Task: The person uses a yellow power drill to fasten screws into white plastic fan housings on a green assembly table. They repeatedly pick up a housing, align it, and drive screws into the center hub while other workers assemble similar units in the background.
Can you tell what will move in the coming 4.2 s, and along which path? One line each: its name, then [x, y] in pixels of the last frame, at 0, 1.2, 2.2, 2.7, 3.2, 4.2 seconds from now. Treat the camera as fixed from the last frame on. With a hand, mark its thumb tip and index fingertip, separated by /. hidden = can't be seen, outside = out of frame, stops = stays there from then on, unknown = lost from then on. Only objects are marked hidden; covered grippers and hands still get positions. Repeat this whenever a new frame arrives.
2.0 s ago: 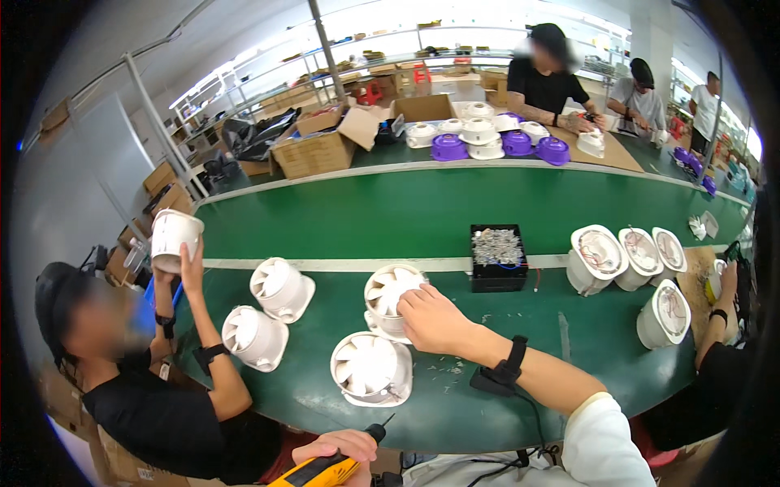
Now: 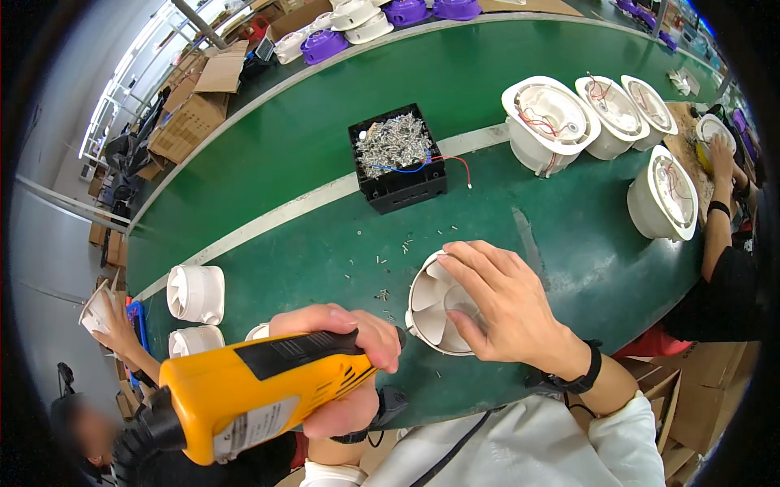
yellow power drill: [268, 387] [251, 351] [262, 327] [239, 393] [278, 425] [242, 383]
white plastic fan housing: [451, 304] [445, 300] [447, 299] [443, 299] [436, 296] [456, 290]
left hand: [297, 447]/[330, 307] [282, 397]/[304, 276] [295, 374]/[321, 267] [246, 446]/[287, 329] [300, 480]/[329, 358] [248, 432]/[275, 311]
right hand: [460, 312]/[453, 259] [450, 342]/[437, 251] [449, 341]/[436, 259] [456, 337]/[429, 253] [444, 334]/[430, 255] [447, 288]/[459, 224]

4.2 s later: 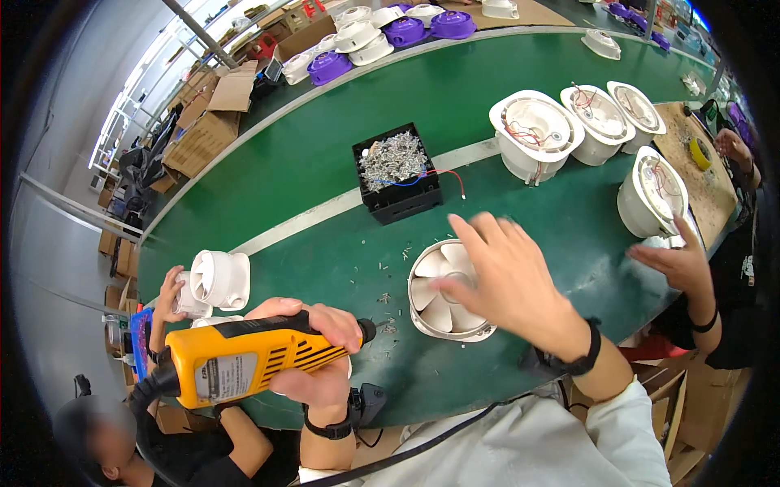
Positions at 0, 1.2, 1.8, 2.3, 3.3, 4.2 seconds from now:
yellow power drill: [256, 358] [299, 416] [314, 407] [265, 388] [308, 394] [349, 405]
left hand: [258, 399]/[288, 300] [327, 460]/[347, 358] [346, 456]/[364, 348] [294, 430]/[310, 325] [329, 443]/[356, 335] [380, 464]/[403, 348]
right hand: [443, 288]/[453, 229] [466, 264]/[452, 251] [464, 268]/[453, 255] [444, 259]/[437, 252] [470, 252]/[473, 251] [471, 255]/[471, 250]

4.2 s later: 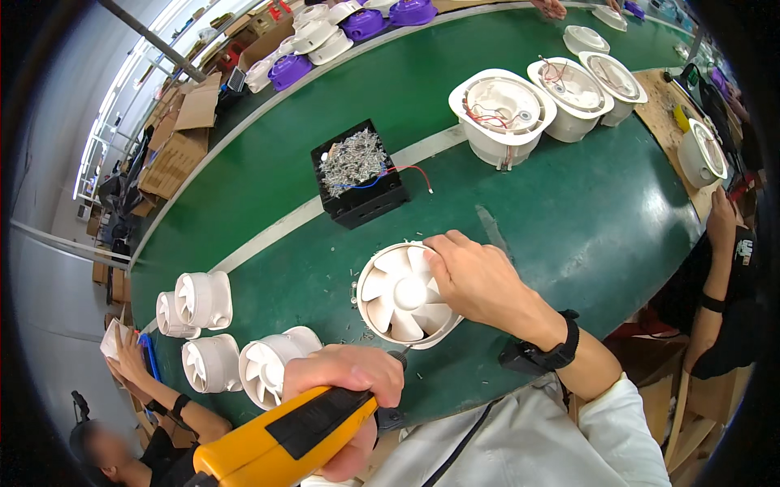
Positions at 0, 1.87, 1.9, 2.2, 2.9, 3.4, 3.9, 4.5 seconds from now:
yellow power drill: [295, 436] [271, 400] [257, 412] [222, 414] [256, 423] [239, 447] [274, 442] [231, 376]
white plastic fan housing: [409, 295] [409, 306] [409, 306] [409, 306] [419, 300] [428, 289] [432, 304] [433, 299]
left hand: outside/[346, 377] [298, 457]/[316, 340] [283, 467]/[302, 345] [232, 454]/[248, 355] [273, 466]/[280, 370] [261, 479]/[253, 390] [299, 486]/[320, 381] [293, 358]/[268, 325]
right hand: [435, 256]/[437, 250] [496, 369]/[497, 357] [495, 380]/[495, 368] [471, 385]/[466, 378] [424, 247]/[418, 239] [442, 238]/[429, 223] [451, 253]/[438, 240] [469, 266]/[477, 262]

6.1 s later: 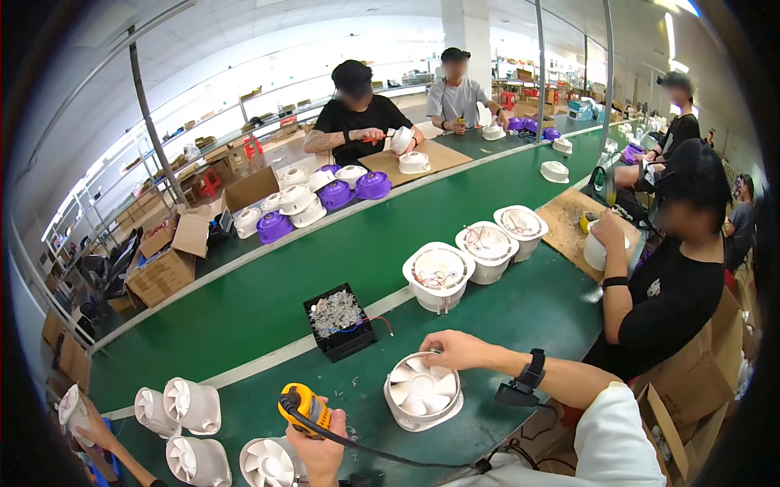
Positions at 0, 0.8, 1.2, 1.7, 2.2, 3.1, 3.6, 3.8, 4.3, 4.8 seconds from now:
yellow power drill: [306, 410] [393, 382] [398, 383] [352, 385] [261, 457] [260, 460] [264, 461] [276, 467] [324, 446] [330, 442]
white plastic fan housing: [423, 391] [433, 386] [435, 389] [423, 380] [407, 378] [461, 346] [458, 355] [425, 389] stops
left hand: [335, 409]/[321, 401] [403, 403]/[380, 389] [410, 403]/[387, 382] [372, 403]/[351, 382] [280, 436]/[256, 419] [276, 438]/[254, 423] [282, 445]/[262, 425] [299, 462]/[290, 429] [365, 447]/[350, 415] [367, 441]/[353, 413]
right hand: [424, 363]/[426, 357] [437, 355]/[454, 367] [440, 355]/[457, 370] [421, 355]/[434, 338] [426, 414]/[402, 412] [490, 319]/[477, 319] [480, 343]/[474, 318] [434, 365]/[434, 359] [427, 362]/[431, 366] [426, 364]/[431, 367]

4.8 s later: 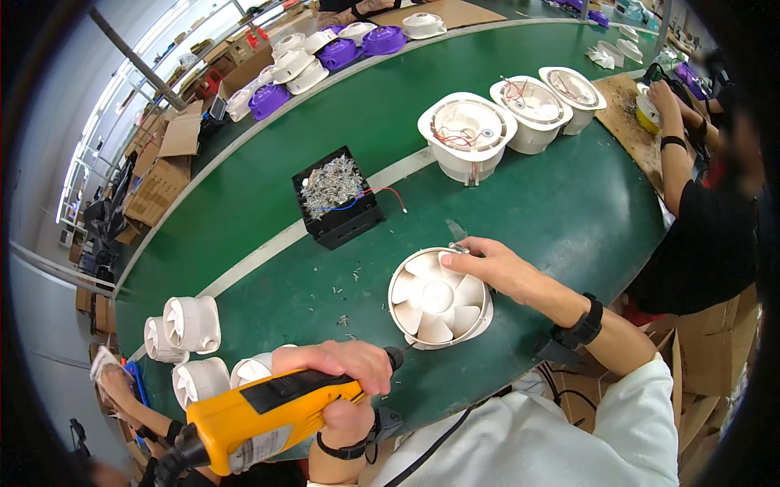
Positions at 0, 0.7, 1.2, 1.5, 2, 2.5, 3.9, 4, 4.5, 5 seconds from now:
yellow power drill: [278, 414] [229, 410] [234, 407] [233, 416] outside outside [275, 427] [280, 424] [293, 417] [310, 421]
white plastic fan housing: [439, 297] [453, 251] [562, 199] [572, 175] stops
white plastic fan housing: [258, 370] [258, 370] [258, 370] [258, 370] [258, 370] [269, 379] [425, 310] stops
left hand: [329, 420]/[323, 355] [255, 400]/[245, 358] [254, 397]/[246, 361] [252, 405]/[241, 370] outside/[240, 452] outside [345, 435]/[319, 369] [346, 427]/[325, 364] [363, 433]/[326, 367] [384, 420]/[358, 363]
right hand: [445, 258]/[453, 258] [477, 288]/[459, 237] [560, 273]/[553, 234] [518, 320]/[521, 268] [356, 363]/[342, 319] [275, 341]/[282, 335] [426, 266]/[415, 267] stops

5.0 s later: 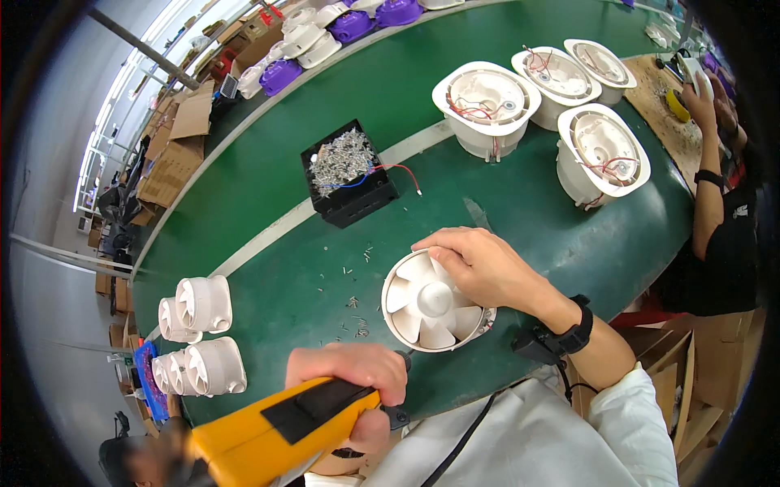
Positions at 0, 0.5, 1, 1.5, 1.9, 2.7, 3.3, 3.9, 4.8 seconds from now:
yellow power drill: [290, 426] [226, 403] [235, 459] [302, 470] [285, 438] [288, 422] [206, 423] [286, 462] [311, 431]
white plastic fan housing: [435, 300] [423, 334] [423, 329] [430, 312] [436, 306] [437, 305] [438, 336] [425, 327] [441, 334]
left hand: [365, 434]/[348, 364] [265, 405]/[259, 347] [279, 477]/[262, 406] [363, 486]/[340, 418] [352, 445]/[335, 374] [382, 431]/[359, 359] [237, 428]/[232, 361] [356, 471]/[331, 401] [412, 428]/[370, 368]
right hand: [436, 252]/[425, 251] [439, 255]/[431, 243] [442, 246]/[440, 233] [430, 241]/[423, 244] [429, 242]/[422, 244] [425, 246]/[420, 249] [410, 257]/[410, 248] [434, 259]/[418, 256] [451, 270]/[462, 258]

